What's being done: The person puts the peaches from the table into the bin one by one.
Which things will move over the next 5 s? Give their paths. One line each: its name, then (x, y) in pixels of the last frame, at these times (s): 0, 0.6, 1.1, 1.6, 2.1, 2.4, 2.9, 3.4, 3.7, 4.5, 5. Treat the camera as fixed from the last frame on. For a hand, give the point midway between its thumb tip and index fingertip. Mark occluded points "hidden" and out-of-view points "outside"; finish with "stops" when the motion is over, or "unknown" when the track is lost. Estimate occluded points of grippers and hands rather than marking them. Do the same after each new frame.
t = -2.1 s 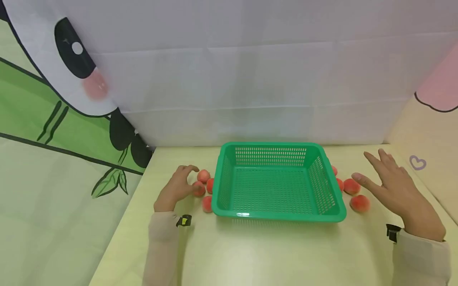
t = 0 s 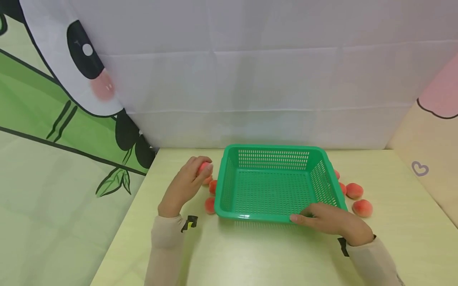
small pink peach: (205, 168) (224, 166) (245, 156) (256, 164) (253, 175) (251, 177) stops
left hand: (206, 166) (225, 164) (243, 159) (253, 163) (249, 173) (247, 175) (243, 176) (250, 171) (253, 146) (198, 174) (210, 203)

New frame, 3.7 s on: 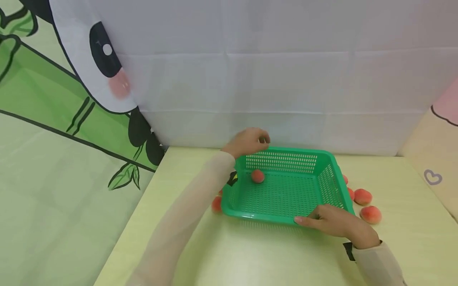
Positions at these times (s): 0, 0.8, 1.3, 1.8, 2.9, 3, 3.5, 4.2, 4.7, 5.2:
small pink peach: (217, 205) (217, 205) (217, 205) (217, 206) (207, 173) (213, 168) (251, 140) (279, 156) (282, 164) (275, 176)
left hand: (261, 145) (207, 171) (218, 200) (216, 205) (210, 171) (214, 166) (254, 145) (274, 157) (278, 165) (273, 173)

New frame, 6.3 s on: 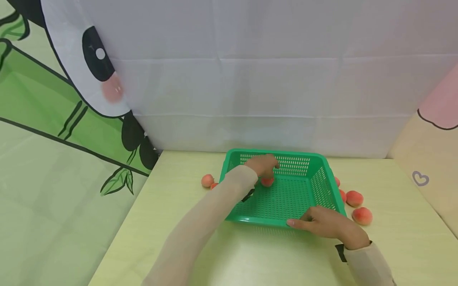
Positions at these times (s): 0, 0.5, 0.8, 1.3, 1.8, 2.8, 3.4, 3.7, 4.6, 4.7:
pale pink peach: (208, 181) (208, 181) (208, 181) (208, 181) (208, 182) (206, 154) (272, 138) (279, 157) (283, 180) (283, 181)
left hand: (270, 171) (248, 129) (206, 137) (203, 174) (205, 180) (205, 155) (270, 139) (278, 158) (281, 177) (281, 178)

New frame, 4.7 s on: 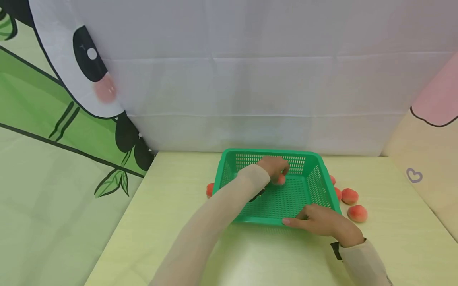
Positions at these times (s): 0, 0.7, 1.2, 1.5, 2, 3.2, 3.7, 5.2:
red-orange peach: (210, 190) (210, 190) (210, 190) (210, 190) (210, 190) (214, 188) (197, 163) (301, 172)
left hand: (277, 177) (276, 178) (278, 173) (282, 149) (213, 120) (214, 188) (198, 163) (296, 169)
right hand: (283, 227) (283, 226) (283, 226) (285, 222) (285, 217) stops

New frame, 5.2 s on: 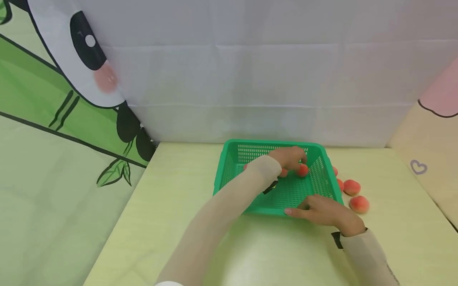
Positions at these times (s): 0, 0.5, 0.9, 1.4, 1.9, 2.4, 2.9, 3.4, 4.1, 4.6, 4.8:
left hand: (298, 166) (296, 168) (296, 165) (246, 117) (228, 178) (248, 199) (254, 209) (251, 215) stops
right hand: (285, 217) (285, 216) (284, 216) (284, 215) (283, 216) (284, 217) (284, 216) (284, 215) (360, 176) (342, 203) (342, 208)

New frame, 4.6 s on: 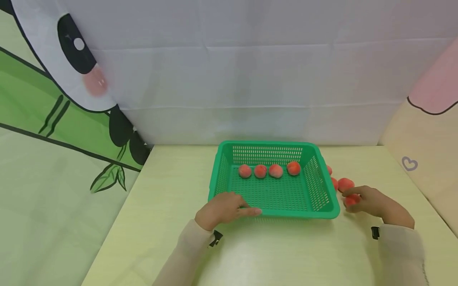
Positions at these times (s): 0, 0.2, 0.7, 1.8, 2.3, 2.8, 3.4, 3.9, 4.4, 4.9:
pink-orange peach: (352, 202) (352, 202) (365, 183) (249, 176) (239, 179) (239, 181) (245, 181) stops
right hand: (336, 201) (336, 205) (346, 185) (238, 180) (228, 182) (228, 184) (234, 164) (349, 149) (331, 177) (334, 184)

